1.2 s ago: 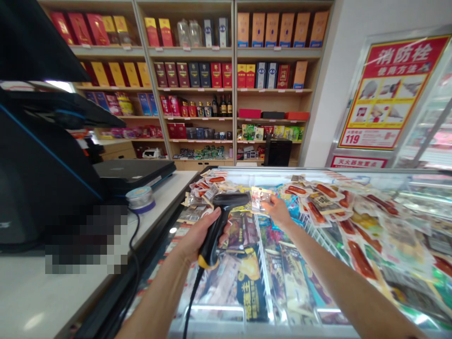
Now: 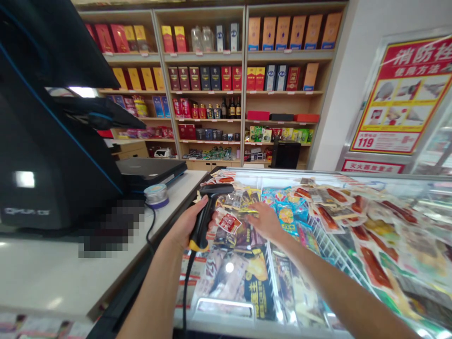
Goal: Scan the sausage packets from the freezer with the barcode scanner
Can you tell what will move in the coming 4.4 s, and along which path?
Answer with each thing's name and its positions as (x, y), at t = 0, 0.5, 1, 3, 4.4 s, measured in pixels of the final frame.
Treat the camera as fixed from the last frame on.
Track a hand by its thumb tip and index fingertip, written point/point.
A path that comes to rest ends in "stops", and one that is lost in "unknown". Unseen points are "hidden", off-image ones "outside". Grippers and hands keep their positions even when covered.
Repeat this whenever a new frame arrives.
black and yellow barcode scanner: (207, 209) (216, 212) (234, 219) (226, 214) (232, 221)
red sausage packet: (228, 222) (259, 201) (279, 201) hidden hidden
left hand: (209, 199)/(218, 206) (219, 203)/(227, 213) (234, 209)/(240, 222) (229, 204)/(234, 214) (235, 209)/(239, 223)
right hand: (248, 213)/(248, 208) (265, 203)/(259, 204) (285, 199)/(279, 199) unknown

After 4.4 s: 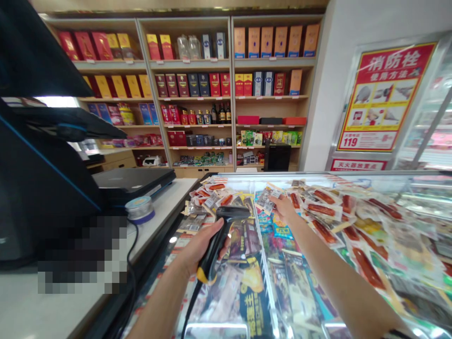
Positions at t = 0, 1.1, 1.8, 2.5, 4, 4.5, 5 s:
black and yellow barcode scanner: (220, 234) (224, 238) (226, 234) (233, 240) (230, 240) (213, 231) (255, 220)
clear packet with dark contents: (268, 198) (272, 199) (271, 202) (273, 200) (271, 199) (317, 193) hidden
left hand: (223, 220)/(228, 235) (225, 226)/(236, 237) (228, 224)/(232, 238) (234, 229)/(240, 245) (232, 226)/(238, 241) (215, 218)/(223, 230) (253, 222)/(254, 211)
right hand: (268, 196)/(271, 196) (271, 196)/(275, 196) (271, 198)/(276, 198) (271, 196)/(275, 195) (273, 194)/(276, 193) (318, 182)/(328, 172) (250, 218)/(241, 223)

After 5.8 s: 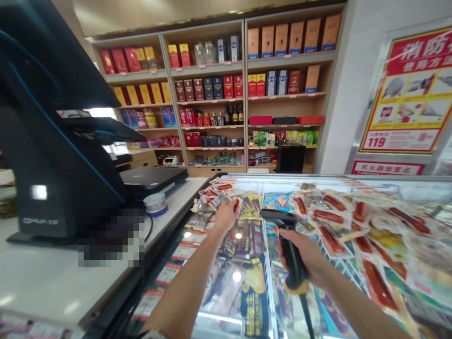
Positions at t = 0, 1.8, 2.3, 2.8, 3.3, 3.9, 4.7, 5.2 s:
black and yellow barcode scanner: (288, 243) hidden (327, 228) (324, 231) (320, 234) (322, 234) (384, 212) (360, 216)
red sausage packet: (235, 205) (287, 207) (287, 207) (287, 207) hidden hidden hidden hidden
clear packet with brown contents: hidden hidden (243, 205) (254, 205) (262, 205) (259, 202) (287, 201) (288, 208)
left hand: (238, 213)/(236, 202) (261, 207)/(256, 199) (239, 215)/(236, 202) (250, 215)/(247, 207) (256, 214)/(252, 210) (257, 211)/(253, 206) (281, 207)/(282, 203) (241, 205)/(235, 198)

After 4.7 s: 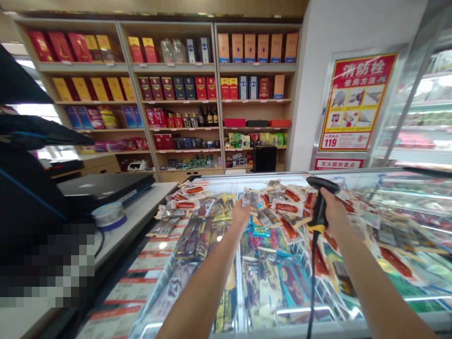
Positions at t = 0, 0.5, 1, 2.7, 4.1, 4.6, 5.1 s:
black and yellow barcode scanner: (321, 201) (306, 206) (282, 218) (305, 205) (300, 208) (289, 216) (273, 229)
clear packet with brown contents: hidden hidden (189, 212) (253, 203) hidden hidden hidden
red sausage packet: hidden hidden hidden hidden (250, 199) (262, 207) hidden
left hand: (248, 206)/(249, 201) (209, 208)/(204, 201) (186, 214)/(183, 205) (234, 205)/(232, 195) (248, 203)/(242, 193) (196, 210)/(191, 203) (190, 234)/(189, 228)
right hand: (320, 191)/(316, 199) (304, 197)/(303, 205) (279, 208)/(279, 218) (303, 195)/(301, 203) (298, 198)/(294, 206) (286, 204)/(284, 215) (268, 219)/(268, 230)

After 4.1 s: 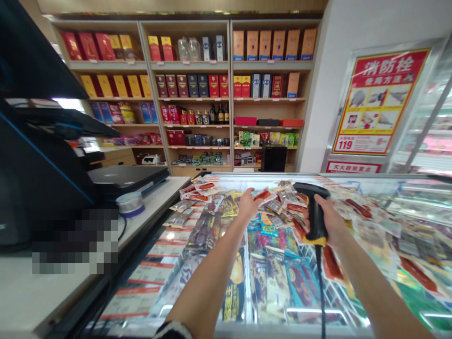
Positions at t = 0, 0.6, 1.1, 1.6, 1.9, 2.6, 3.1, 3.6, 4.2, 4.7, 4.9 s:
black and yellow barcode scanner: (315, 208) (303, 215) (286, 226) (277, 236) (277, 238) (312, 209) (293, 217) (286, 225) (284, 229) (274, 235) (278, 234)
red sausage packet: (263, 196) (274, 205) hidden hidden hidden hidden hidden hidden hidden hidden hidden
clear packet with barcode label: hidden hidden (202, 221) (228, 207) (230, 205) (279, 195) hidden hidden hidden hidden hidden
clear packet with barcode label: hidden hidden hidden hidden hidden (180, 205) (183, 205) (185, 205) (193, 204) (226, 205) (229, 204)
left hand: (259, 200)/(254, 190) (209, 203)/(203, 197) (203, 226)/(201, 220) (222, 213)/(222, 202) (223, 213)/(224, 201) (273, 199)/(273, 188) (187, 207)/(186, 204) (188, 207)/(184, 206) (193, 203)/(191, 203) (226, 208)/(226, 205) (231, 206)/(231, 203)
right hand: (313, 198)/(308, 205) (300, 203)/(297, 214) (282, 216)/(280, 227) (274, 221)/(272, 238) (272, 220)/(266, 234) (312, 198)/(303, 205) (292, 206)/(286, 217) (285, 211)/(280, 223) (280, 214)/(278, 231) (272, 219)/(269, 235) (274, 217)/(268, 229)

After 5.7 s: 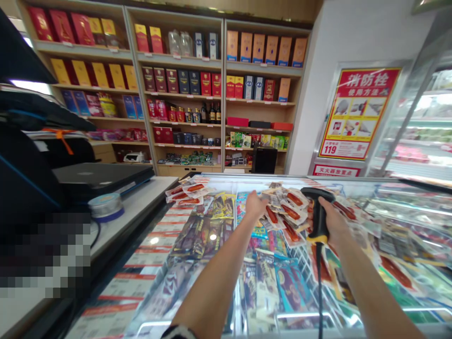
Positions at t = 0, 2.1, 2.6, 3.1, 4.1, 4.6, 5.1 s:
black and yellow barcode scanner: (319, 210) (273, 230) (306, 215) (302, 217) (295, 221) (286, 225) (283, 226)
red sausage packet: hidden (195, 187) (195, 187) (195, 187) (195, 187) (197, 223) (198, 239)
pale snack packet: hidden hidden hidden (200, 179) (205, 193) (213, 207) (217, 211)
bunch of red sausage packets: hidden (177, 193) (177, 193) (177, 193) (172, 193) (172, 205) (173, 220)
right hand: (317, 200)/(313, 208) (271, 215)/(268, 232) (304, 203)/(299, 215) unknown

